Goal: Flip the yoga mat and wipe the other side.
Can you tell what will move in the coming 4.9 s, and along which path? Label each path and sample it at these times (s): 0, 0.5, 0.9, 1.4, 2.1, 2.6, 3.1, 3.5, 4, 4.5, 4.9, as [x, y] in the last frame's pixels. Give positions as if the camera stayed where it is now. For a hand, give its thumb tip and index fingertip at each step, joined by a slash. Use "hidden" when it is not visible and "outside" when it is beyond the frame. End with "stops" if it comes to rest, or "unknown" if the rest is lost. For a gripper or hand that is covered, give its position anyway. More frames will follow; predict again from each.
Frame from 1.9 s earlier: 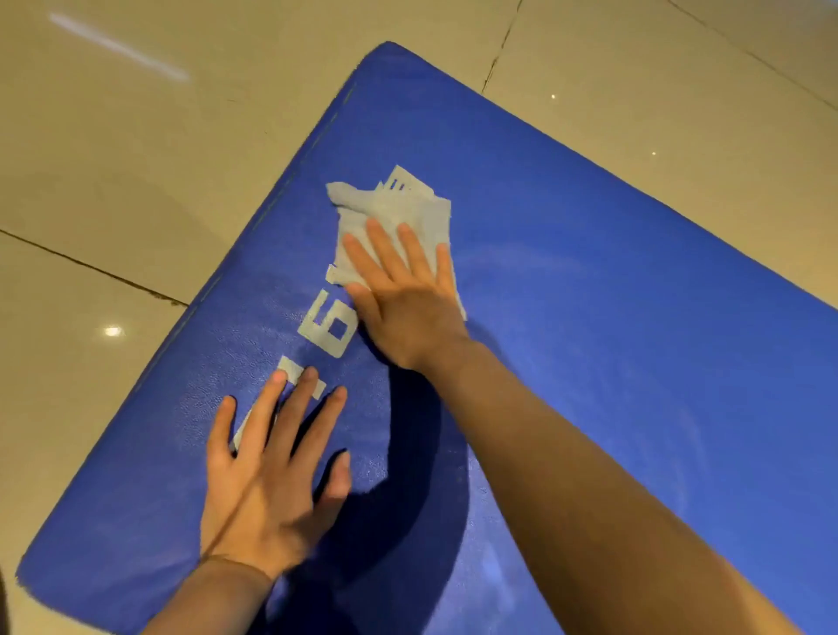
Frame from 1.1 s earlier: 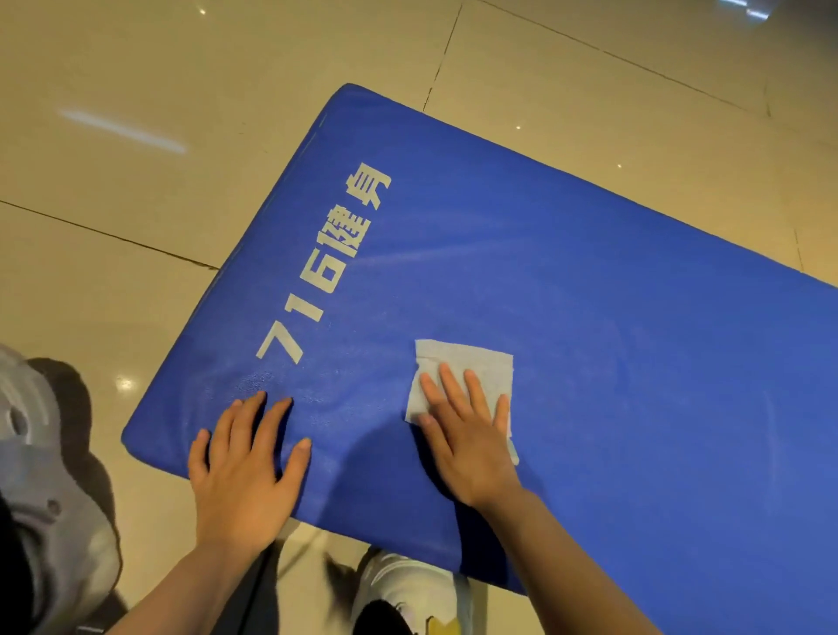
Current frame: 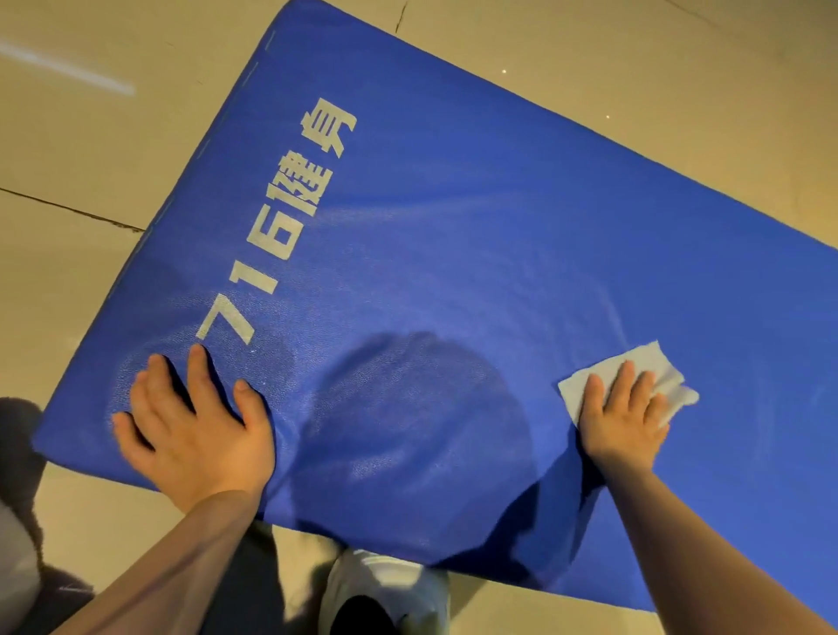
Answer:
white cleaning wipe: [626, 386] [385, 349] [602, 428] [454, 460] [452, 409] [630, 411] [366, 420] [375, 410] [379, 364] [277, 173] [376, 230]
left hand: [232, 385]/[183, 354] [231, 383]/[182, 355] [233, 385]/[186, 356] [228, 383]/[184, 353] [232, 384]/[182, 354] [232, 384]/[186, 355] [230, 393]/[193, 360] [419, 429]/[418, 388] [409, 399]/[431, 360] [331, 182]/[318, 139] [418, 241]/[415, 197]
right hand: [593, 376]/[626, 363] [358, 371]/[369, 320] [566, 422]/[603, 401] [428, 486]/[433, 431] [404, 429]/[407, 374] [596, 387]/[635, 376] [364, 415]/[369, 374] [475, 415]/[487, 380] stops

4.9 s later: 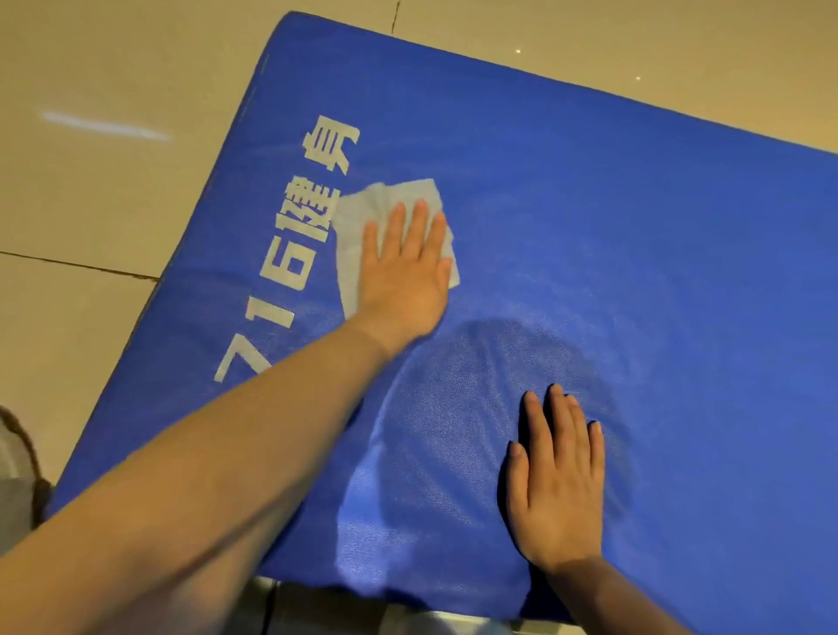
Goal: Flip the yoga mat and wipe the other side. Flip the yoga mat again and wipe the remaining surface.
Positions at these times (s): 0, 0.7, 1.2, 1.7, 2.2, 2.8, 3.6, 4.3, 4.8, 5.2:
blue yoga mat: [602, 327] [602, 327] [602, 327] [602, 327] [602, 327] [602, 327] [602, 327] [602, 327] [831, 402] hidden
white cleaning wipe: [393, 246] [228, 294] [394, 369] [205, 326] [182, 459] [382, 520] [408, 493] [559, 467] [721, 567] hidden
left hand: [439, 252]/[431, 204] [279, 285]/[271, 247] [452, 430]/[441, 374] [274, 340]/[259, 293] [245, 472]/[246, 412] [403, 563]/[417, 509] [468, 545]/[468, 500] [318, 586]/[345, 489] [319, 553]/[341, 501] unknown
right hand: [520, 439]/[533, 396] [518, 439]/[535, 392] [520, 443]/[538, 385] [514, 446]/[533, 393] [513, 447]/[534, 392] [514, 459]/[534, 396] [515, 460]/[528, 407] [568, 525]/[555, 470] outside/[650, 554] unknown

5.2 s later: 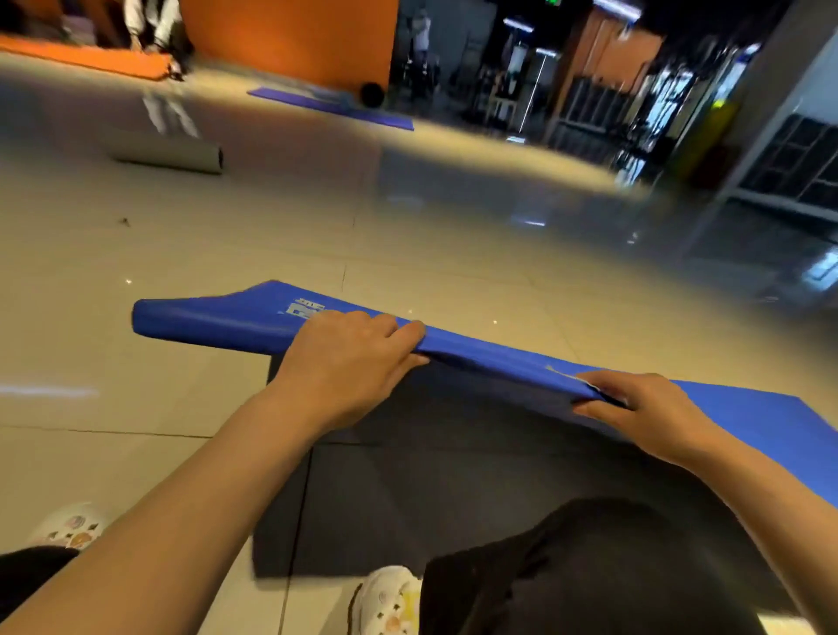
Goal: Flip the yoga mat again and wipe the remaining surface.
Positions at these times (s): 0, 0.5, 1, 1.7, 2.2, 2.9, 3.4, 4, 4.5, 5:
blue yoga mat: [504, 364] [417, 349] [391, 361] [428, 346] [412, 365] [410, 383] [433, 402] [477, 376] stops
white cleaning wipe: [576, 378] [520, 241] hidden hidden [637, 202] [462, 176] [408, 270] [426, 412] [404, 420] [349, 475]
left hand: [418, 349]/[395, 340] [212, 182]/[250, 141] [294, 197]/[328, 150] [220, 164]/[252, 135] [127, 48]/[193, 25] [222, 228]/[233, 156] [202, 368]/[206, 289] [255, 486]/[269, 442] [309, 420]/[317, 381] [256, 402]/[269, 382]
right hand: [574, 407]/[564, 391] [493, 270]/[502, 236] [467, 261]/[453, 238] [558, 310]/[532, 237] [618, 251]/[590, 149] [487, 232]/[475, 207] [428, 340]/[408, 305] [445, 407]/[423, 392] [415, 397]/[404, 381] [369, 436]/[354, 432]

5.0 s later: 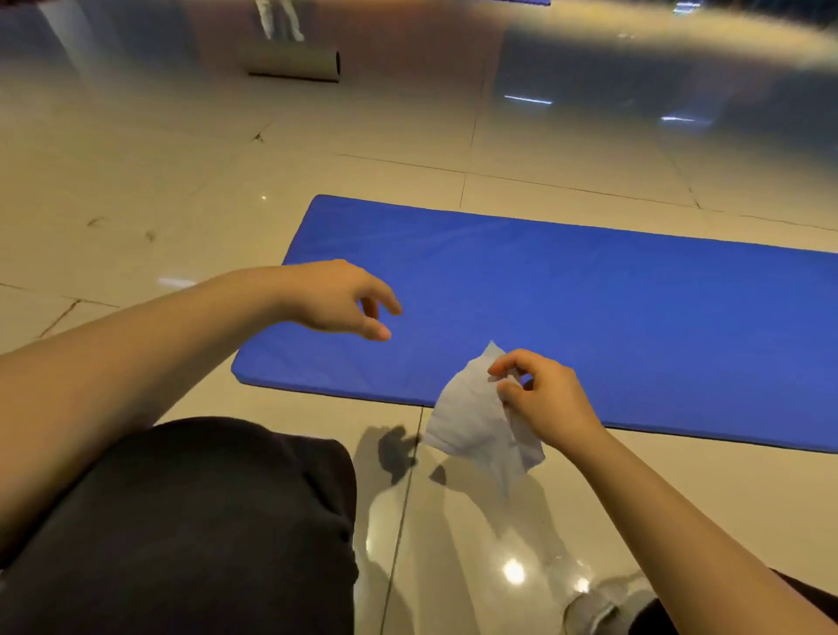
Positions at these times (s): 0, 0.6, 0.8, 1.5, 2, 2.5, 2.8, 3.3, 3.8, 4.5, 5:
blue yoga mat: [602, 321] [602, 321] [602, 321] [516, 309] [533, 315] [533, 350] [523, 362] [488, 355] stops
white cleaning wipe: [481, 419] [412, 340] [432, 363] [438, 356] [458, 355] [455, 398] [432, 428] [337, 403] [373, 439] [261, 391] [338, 401]
left hand: [390, 332]/[401, 310] [340, 366]/[338, 347] [354, 382]/[358, 359] [412, 398]/[421, 358] [429, 386]/[432, 363] [430, 419]/[432, 403] [425, 452]/[415, 439] [369, 410]/[367, 388] [400, 448]/[402, 425] [294, 376]/[266, 363] [370, 412]/[367, 380]
right hand: [504, 380]/[489, 375] [448, 345]/[434, 326] [478, 364]/[473, 352] [535, 414]/[526, 384] [591, 398]/[578, 377] [586, 477]/[576, 449] [542, 472]/[538, 460] [486, 432]/[502, 424] stops

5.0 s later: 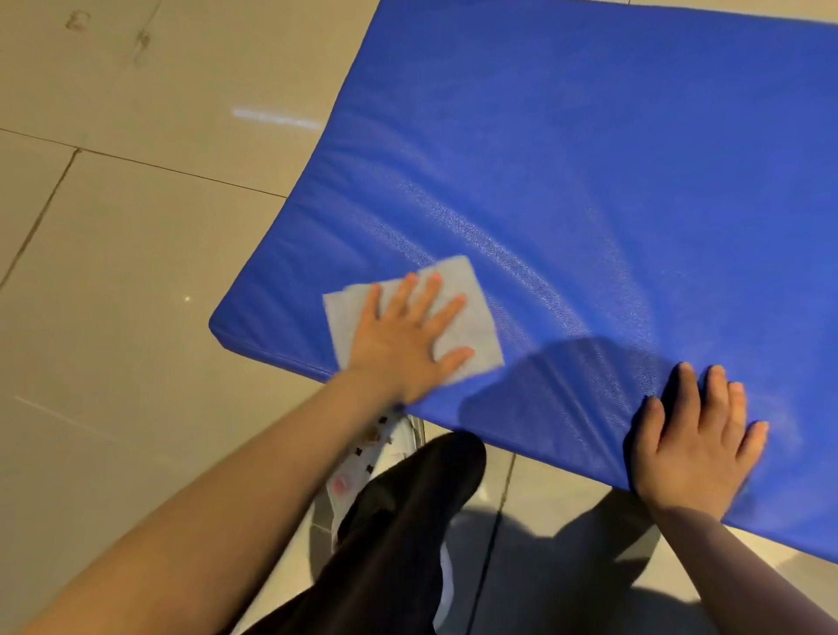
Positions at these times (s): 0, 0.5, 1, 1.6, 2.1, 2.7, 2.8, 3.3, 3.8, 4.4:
white cleaning wipe: [412, 321] [393, 315] [324, 283] [342, 338] [358, 354] [342, 244] [420, 262] [374, 237] [370, 235] [329, 257]
left hand: [462, 344]/[458, 288] [451, 324]/[424, 269] [374, 286]/[356, 243] [400, 343]/[376, 289] [399, 354]/[381, 303] [376, 222]/[339, 195] [459, 258]/[428, 221] [417, 233]/[395, 197] [414, 226]/[391, 196] [364, 234]/[328, 208]
right hand: [664, 399]/[693, 374] [661, 399]/[694, 374] [661, 399]/[691, 374] [634, 453]/[660, 396] [641, 420]/[656, 416] [597, 324]/[620, 293] stops

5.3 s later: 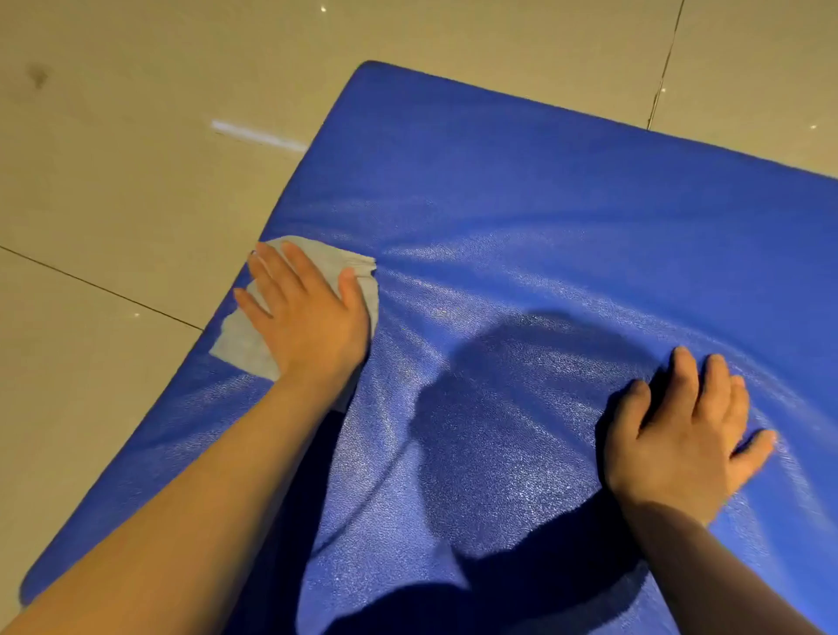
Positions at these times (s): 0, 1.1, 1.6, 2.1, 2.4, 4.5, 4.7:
white cleaning wipe: [299, 314] [455, 234] [498, 248] [542, 262] [525, 270] [580, 247] [583, 247]
left hand: [337, 274]/[278, 248] [503, 228]/[488, 176] unknown
right hand: [644, 388]/[677, 356] [622, 398]/[674, 363] unknown

